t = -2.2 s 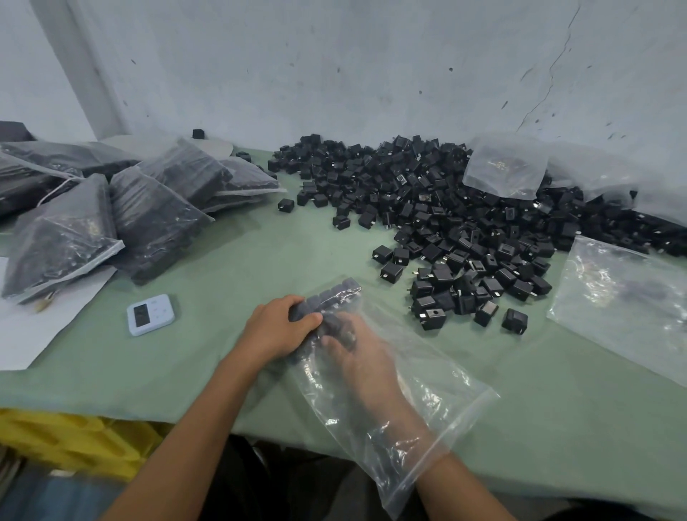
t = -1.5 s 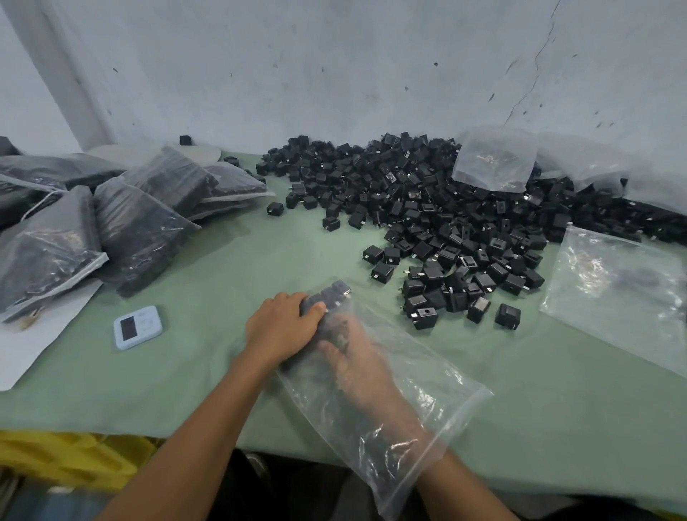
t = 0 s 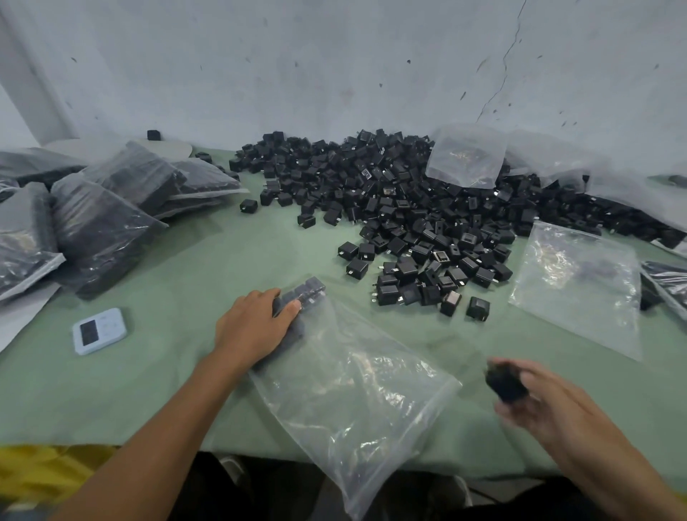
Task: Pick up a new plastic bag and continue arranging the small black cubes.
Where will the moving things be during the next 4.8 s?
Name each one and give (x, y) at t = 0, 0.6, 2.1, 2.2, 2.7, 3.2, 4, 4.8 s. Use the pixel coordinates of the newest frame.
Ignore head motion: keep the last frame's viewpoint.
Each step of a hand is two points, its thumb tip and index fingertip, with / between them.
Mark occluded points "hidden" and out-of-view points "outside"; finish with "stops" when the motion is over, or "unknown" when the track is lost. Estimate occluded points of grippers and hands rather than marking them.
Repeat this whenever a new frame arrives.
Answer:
small black cube: (505, 382) (342, 358) (309, 324) (309, 325) hidden hidden hidden hidden
small black cube: (451, 303) (451, 303) (451, 303) (451, 303) (451, 303) (451, 303) (459, 318) (368, 371)
left hand: (293, 298)/(276, 301) (292, 297)/(276, 302) (284, 291)/(285, 299) (287, 291)/(286, 302) (308, 299)/(287, 291) (307, 298)/(288, 290) (305, 298)/(287, 292) (305, 299)/(288, 299)
right hand: (518, 380)/(492, 367) (351, 374)/(344, 349) (313, 329)/(310, 313) (320, 335)/(308, 325) (324, 315)/(309, 312) (376, 447)/(352, 418) (457, 322)/(455, 303) (374, 390)/(361, 374)

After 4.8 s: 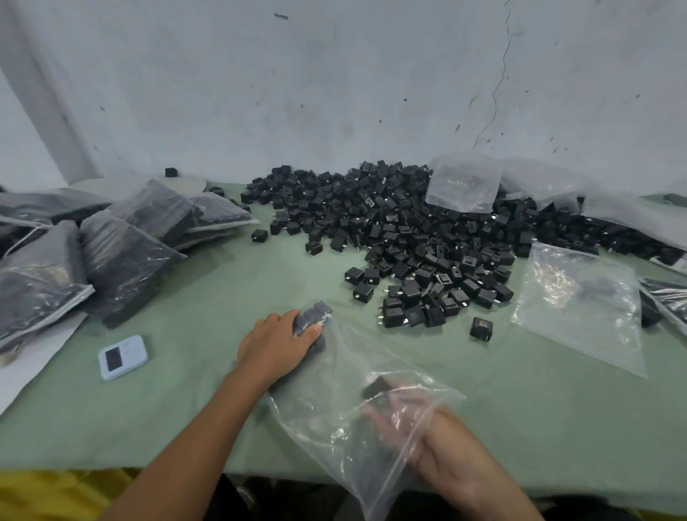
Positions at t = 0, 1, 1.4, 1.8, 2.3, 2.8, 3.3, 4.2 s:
small black cube: (377, 391) (340, 345) (338, 341) hidden hidden hidden hidden hidden
small black cube: (393, 317) (393, 317) (393, 317) (393, 317) (393, 317) (393, 317) (392, 319) (491, 484)
left hand: (315, 323)/(299, 323) (315, 323)/(298, 322) (315, 323)/(299, 325) (315, 323)/(299, 301) (323, 313)/(310, 310) (326, 314)/(308, 313) (327, 315)/(312, 319) (325, 316)/(312, 318)
right hand: (383, 409)/(370, 394) (333, 334)/(335, 341) (335, 342)/(327, 328) (338, 335)/(334, 322) (338, 331)/(335, 335) (372, 450)/(352, 419) (396, 323)/(382, 307) (499, 515)/(473, 478)

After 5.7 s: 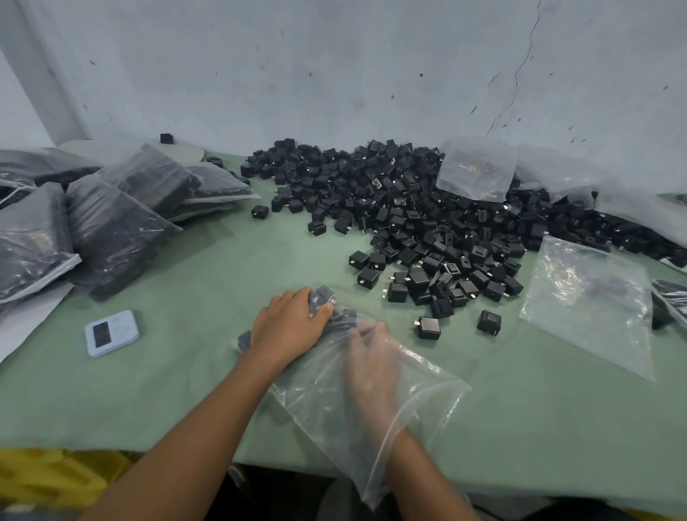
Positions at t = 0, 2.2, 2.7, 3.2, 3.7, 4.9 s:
clear zip bag with rows of black cubes: (354, 389) (336, 375) (360, 393) (356, 392) (355, 385) (350, 388)
small black cube: (428, 328) (428, 328) (428, 328) (428, 328) (441, 331) (427, 450)
left hand: (327, 301)/(311, 306) (462, 395)/(483, 382) (333, 296)/(333, 286) (331, 307)/(326, 291) outside (409, 449)/(410, 413)

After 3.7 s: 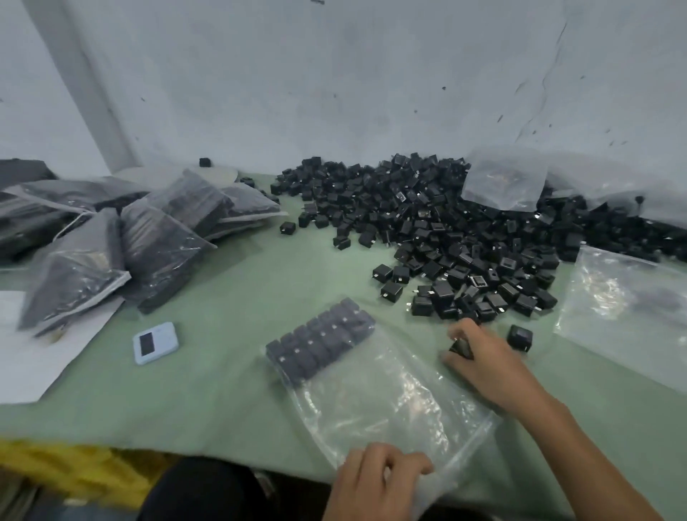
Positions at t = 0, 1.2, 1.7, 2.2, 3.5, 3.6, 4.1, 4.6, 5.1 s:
small black cube: (462, 347) (430, 441) (374, 413) (333, 392) (295, 387) stops
small black cube: (520, 338) (520, 338) (520, 338) (520, 338) (520, 338) (520, 338) (524, 349) outside (351, 397)
left hand: outside (426, 466)/(427, 429) unknown
right hand: (442, 351)/(448, 336) (403, 453)/(390, 441) unknown

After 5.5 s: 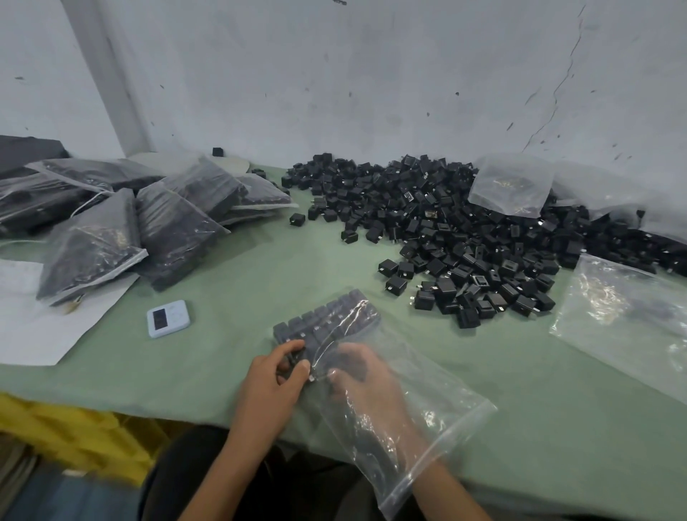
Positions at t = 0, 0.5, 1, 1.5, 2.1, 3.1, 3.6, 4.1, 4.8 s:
small black cube: (346, 365) (338, 367) (335, 369) (334, 369) (329, 378) (344, 372) (343, 373) (341, 375) (333, 374)
left hand: (305, 361)/(305, 343) (306, 361)/(306, 343) (299, 364)/(301, 346) (299, 370)/(302, 350) (302, 364)/(305, 355) (310, 362)/(310, 354) (310, 363)/(308, 352) (307, 362)/(306, 348) (314, 380)/(306, 353)
right hand: (329, 370)/(331, 350) (324, 370)/(323, 352) (319, 372)/(319, 363) (321, 375)/(319, 346) (319, 382)/(311, 363) (330, 383)/(331, 351) (324, 376)/(328, 366) (324, 373)/(329, 363) (325, 372)/(327, 370)

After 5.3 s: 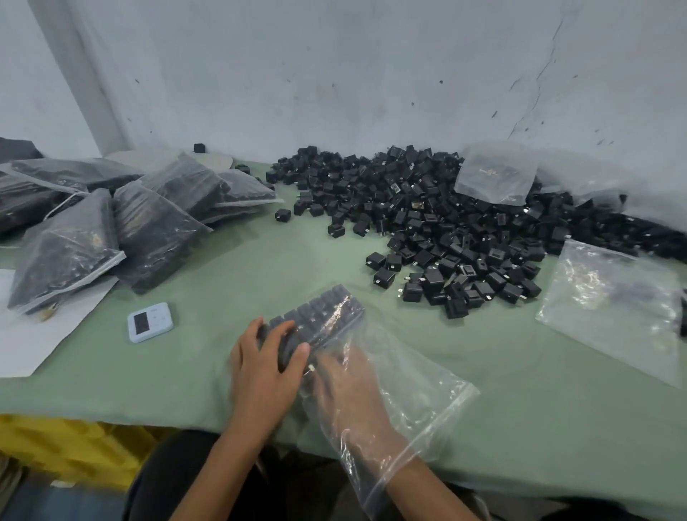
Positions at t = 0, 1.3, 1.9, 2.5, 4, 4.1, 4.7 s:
small black cube: (456, 307) (503, 343) (375, 398) (341, 354) hidden hidden hidden
small black cube: (435, 295) (435, 295) (435, 295) (435, 295) (435, 295) (435, 288) (514, 366)
left hand: (302, 345)/(295, 325) (303, 349)/(290, 323) (304, 346)/(289, 321) (304, 345)/(290, 319) (314, 338)/(290, 313) stops
right hand: (319, 367)/(323, 355) (506, 332)/(495, 329) (388, 406)/(372, 387) (334, 353)/(325, 344) (472, 314)/(459, 308) (441, 289)/(429, 273) (535, 368)/(512, 344)

